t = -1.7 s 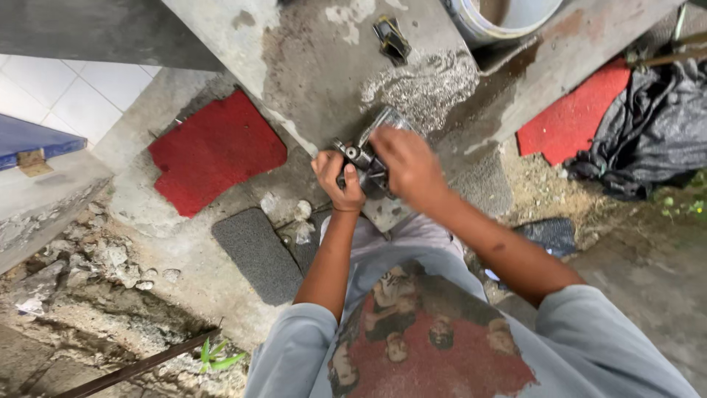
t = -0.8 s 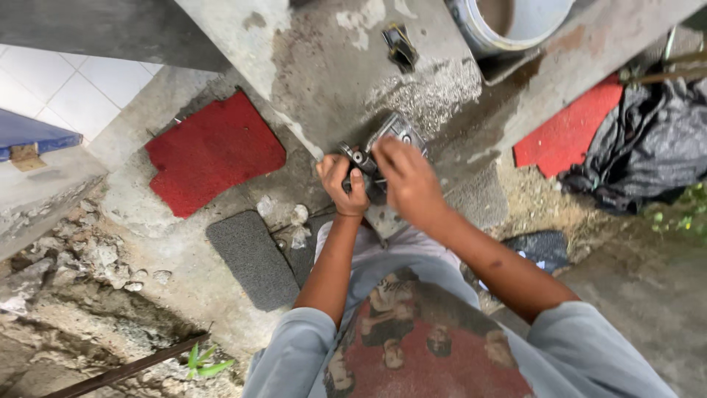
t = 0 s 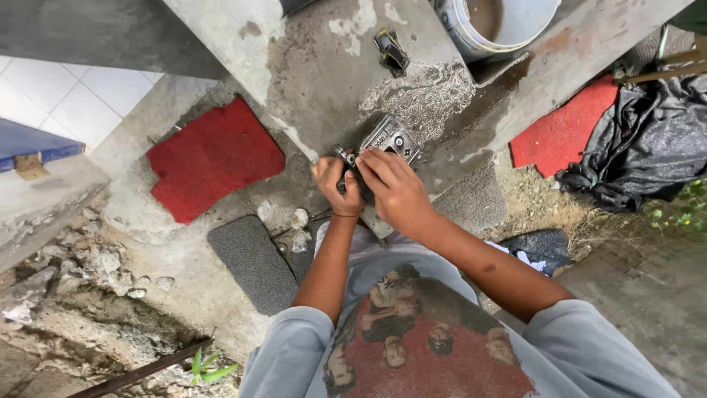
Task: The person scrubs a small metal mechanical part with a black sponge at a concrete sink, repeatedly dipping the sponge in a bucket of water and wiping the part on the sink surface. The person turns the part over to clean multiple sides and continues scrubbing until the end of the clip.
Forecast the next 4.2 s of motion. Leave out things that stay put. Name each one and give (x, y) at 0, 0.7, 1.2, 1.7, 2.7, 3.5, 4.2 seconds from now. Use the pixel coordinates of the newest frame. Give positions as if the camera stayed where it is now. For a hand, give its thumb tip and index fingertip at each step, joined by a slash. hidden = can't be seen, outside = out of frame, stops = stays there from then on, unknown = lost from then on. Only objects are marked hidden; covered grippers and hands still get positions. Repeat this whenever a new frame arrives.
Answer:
right hand: (383, 173)/(367, 152) (398, 150)/(387, 130) (379, 152)/(367, 134) (380, 151)/(363, 128) (389, 146)/(375, 123) (385, 150)/(373, 125) (401, 158)/(378, 128)

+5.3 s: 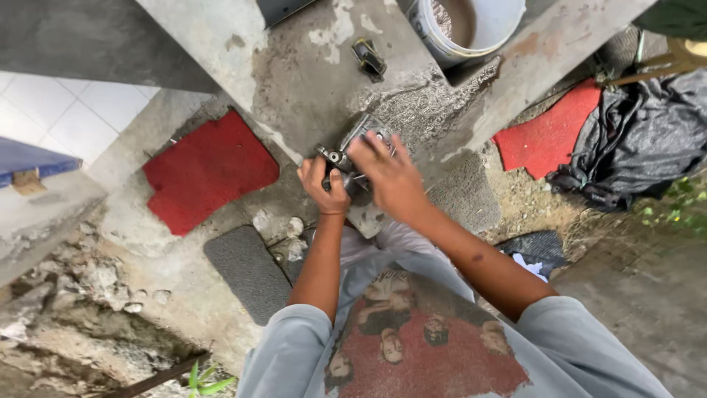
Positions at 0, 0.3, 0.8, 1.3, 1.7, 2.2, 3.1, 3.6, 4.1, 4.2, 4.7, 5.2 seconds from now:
metal brake caliper: (353, 158) (361, 155) (374, 145) (387, 133) (385, 135) (384, 143) (388, 141) (390, 137) (383, 148) (384, 148) (387, 153) (379, 166)
small black scrubbing pad: hidden hidden (468, 106) (469, 48) (469, 1) (442, 110) (479, 5) (463, 29) (472, 57) (456, 95) (438, 171) hidden
left hand: (340, 169)/(330, 155) (341, 166)/(332, 156) (367, 150)/(357, 153) (386, 133)/(368, 140) (380, 128)/(363, 141) (383, 129)/(360, 133) (383, 128)/(363, 141) (383, 125)/(366, 142) (387, 128)/(358, 139) (385, 132)/(361, 141) (381, 144)/(357, 145) (377, 160)/(364, 153)
right hand: (380, 163)/(361, 137) (394, 176)/(384, 151) (473, 120)/(472, 97) (460, 4)/outside outside (453, 119)/(429, 110) (483, 4)/outside (449, 21)/(437, 26) (468, 53)/(454, 52) (451, 95)/(436, 96) (438, 174)/(419, 170) (417, 189)/(402, 163)

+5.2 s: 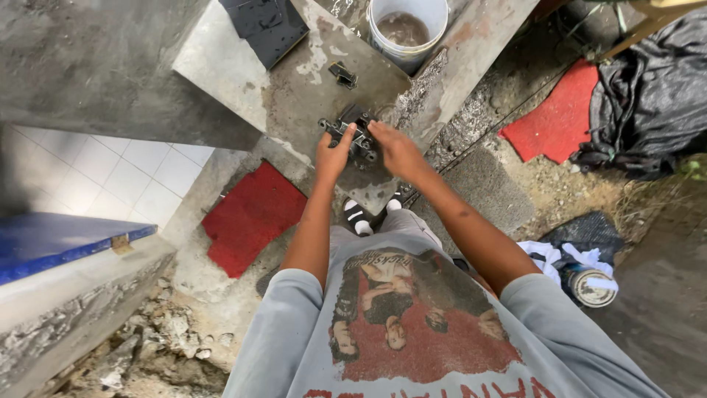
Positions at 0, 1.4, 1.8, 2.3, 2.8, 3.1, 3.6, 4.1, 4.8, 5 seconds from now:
metal brake caliper: (357, 135) (354, 129) (349, 130) (346, 127) stops
small black scrubbing pad: hidden hidden hidden (388, 135) (368, 141) (370, 141) (378, 125) (367, 140) stops
right hand: (388, 142)/(369, 123) (382, 162)/(375, 125) (376, 165)/(358, 135) (378, 136)/(375, 126) (369, 147)/(358, 136) (374, 147)/(362, 137) (379, 123)/(380, 114) (380, 146)/(362, 135) (373, 149)/(363, 140) (377, 149)/(363, 141)

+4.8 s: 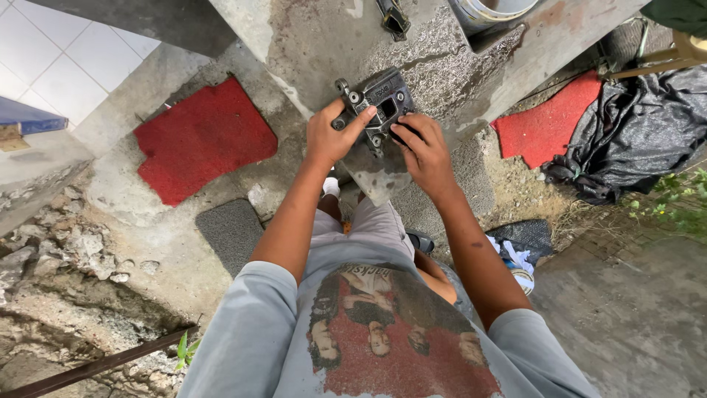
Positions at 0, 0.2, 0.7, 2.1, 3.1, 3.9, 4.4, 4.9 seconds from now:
small black scrubbing pad: (400, 134) (401, 134) hidden hidden hidden (463, 115) hidden hidden
left hand: (373, 110)/(362, 107) (373, 110)/(361, 108) (374, 111)/(361, 109) (373, 112)/(363, 109) (370, 110)/(360, 108) (348, 94)/(330, 85) (355, 80)/(349, 75) (359, 77)/(355, 88)
right hand: (403, 141)/(396, 128) (408, 143)/(397, 130) (412, 133)/(401, 124) (416, 132)/(405, 120) (414, 121)/(405, 120) (460, 109)/(460, 96) (381, 123)/(383, 89) (380, 119)/(392, 77)

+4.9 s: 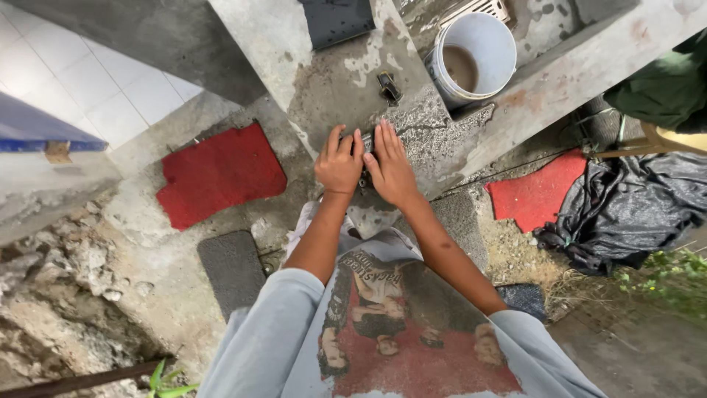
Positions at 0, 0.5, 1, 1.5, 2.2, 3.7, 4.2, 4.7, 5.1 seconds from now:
left hand: (354, 132)/(350, 140) (357, 133)/(351, 140) (356, 135)/(352, 141) (359, 134)/(354, 139) (367, 124)/(361, 131) (367, 122)/(361, 126) (347, 114)/(346, 116) (334, 112)/(340, 118) (317, 113)/(337, 118)
right hand: (369, 166)/(381, 135) (371, 176)/(387, 143) (371, 181)/(388, 150) (376, 172)/(395, 141) (377, 181)/(393, 151) (381, 162)/(397, 133) (363, 150)/(373, 120) (367, 152)/(389, 123) (353, 172)/(374, 135)

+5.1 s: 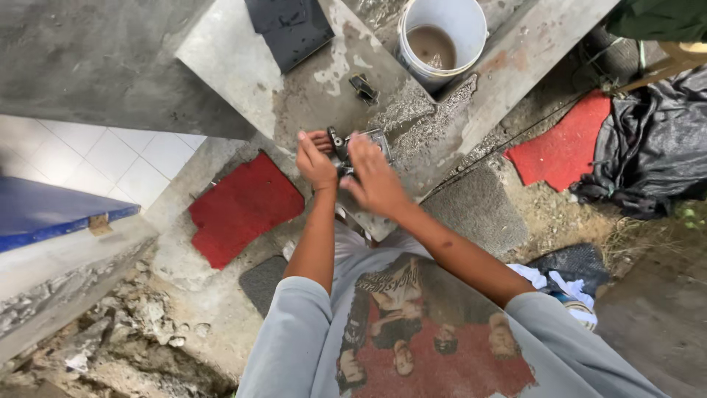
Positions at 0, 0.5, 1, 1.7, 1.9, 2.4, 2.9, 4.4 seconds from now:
metal brake caliper: (353, 153) (360, 156) (365, 164) (351, 143) (353, 143) (358, 133) (357, 132) (342, 140)
small black scrubbing pad: hidden hidden hidden (436, 135) (447, 127) (441, 36) hidden (368, 115)
left hand: (301, 132)/(322, 131) (333, 154)/(322, 141) (336, 152)/(328, 155) (314, 144)/(325, 154) (315, 152)/(323, 165) (365, 166)/(344, 114) (364, 161)/(343, 113) (368, 142)/(355, 124)
right hand: (349, 179)/(360, 138) (370, 193)/(367, 162) (389, 172)/(384, 146) (432, 131)/(429, 121) (444, 124)/(440, 115) (434, 32)/(431, 22) (409, 59)/(403, 57) (376, 128)/(372, 105)

